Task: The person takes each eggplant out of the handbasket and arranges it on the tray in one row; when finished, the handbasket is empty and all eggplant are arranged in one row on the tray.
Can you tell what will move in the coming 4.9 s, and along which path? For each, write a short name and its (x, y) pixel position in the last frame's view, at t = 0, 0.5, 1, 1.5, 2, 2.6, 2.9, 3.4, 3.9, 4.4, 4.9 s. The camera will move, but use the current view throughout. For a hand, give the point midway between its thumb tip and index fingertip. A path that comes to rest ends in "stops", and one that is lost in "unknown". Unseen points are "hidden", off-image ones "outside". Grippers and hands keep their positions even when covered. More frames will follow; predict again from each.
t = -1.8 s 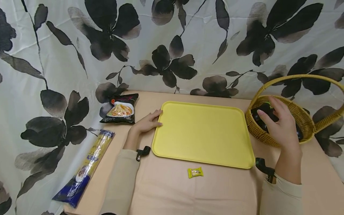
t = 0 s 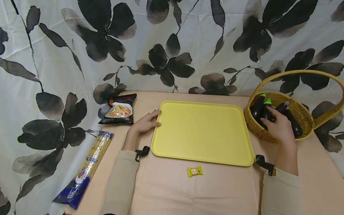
dark eggplant with green stem: (266, 113) (276, 109) (274, 106) (243, 108) (205, 109) (184, 118) (178, 119) (171, 122) (169, 121) stops
right hand: (266, 111) (276, 104) (274, 103) (245, 104) (203, 106) (180, 117) (174, 118) (166, 119) (164, 118) (162, 118) (169, 115)

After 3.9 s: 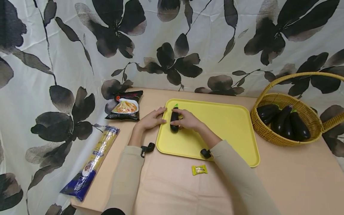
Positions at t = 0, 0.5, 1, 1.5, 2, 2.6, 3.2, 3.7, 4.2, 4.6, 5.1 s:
right hand: (170, 116) (168, 116) (175, 113) (206, 109) (234, 103) (269, 99) (274, 104) (272, 106) (267, 107) stops

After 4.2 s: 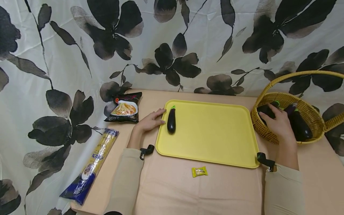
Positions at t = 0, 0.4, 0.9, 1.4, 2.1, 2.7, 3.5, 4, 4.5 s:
dark eggplant with green stem: (266, 110) (266, 110) (267, 110) (268, 110) (283, 102) (286, 102) (274, 103) (244, 104) (215, 112)
right hand: (268, 107) (267, 106) (268, 107) (269, 106) (290, 100) (287, 102) (271, 107) (242, 107) (212, 114)

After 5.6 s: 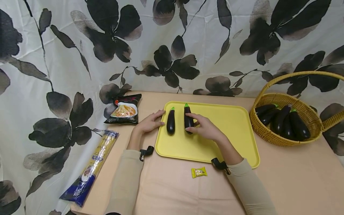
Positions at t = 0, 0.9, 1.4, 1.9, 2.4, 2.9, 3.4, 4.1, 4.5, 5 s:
dark eggplant with green stem: (189, 119) (186, 123) (180, 123) stops
right hand: (185, 122) (183, 126) (183, 127) (183, 127) (183, 127) (186, 123) (205, 111) (235, 104) (255, 101) (268, 103)

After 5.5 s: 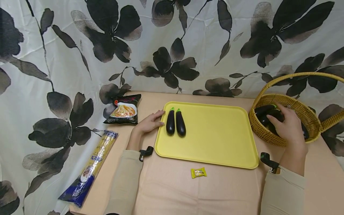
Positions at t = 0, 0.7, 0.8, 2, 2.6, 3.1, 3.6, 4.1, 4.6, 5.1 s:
dark eggplant with green stem: (305, 133) (305, 133) (305, 133) (305, 133) (305, 133) (305, 133) (305, 133) (305, 133) (294, 120) (294, 117)
right hand: (274, 107) (280, 112) (279, 112) (279, 114) (278, 113) (279, 113) (279, 112) (278, 112) (291, 114) (293, 113)

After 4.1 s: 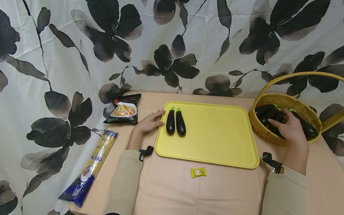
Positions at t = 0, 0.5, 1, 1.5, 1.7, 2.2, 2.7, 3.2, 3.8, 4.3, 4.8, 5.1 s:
dark eggplant with green stem: (306, 126) (295, 121) (294, 118) (294, 112) (290, 113) (262, 115) (232, 109) (209, 114) (199, 120) (196, 123) stops
right hand: (279, 113) (293, 115) (295, 113) (290, 107) (284, 108) (259, 115) (229, 109) (207, 114) (198, 116) (194, 123) stops

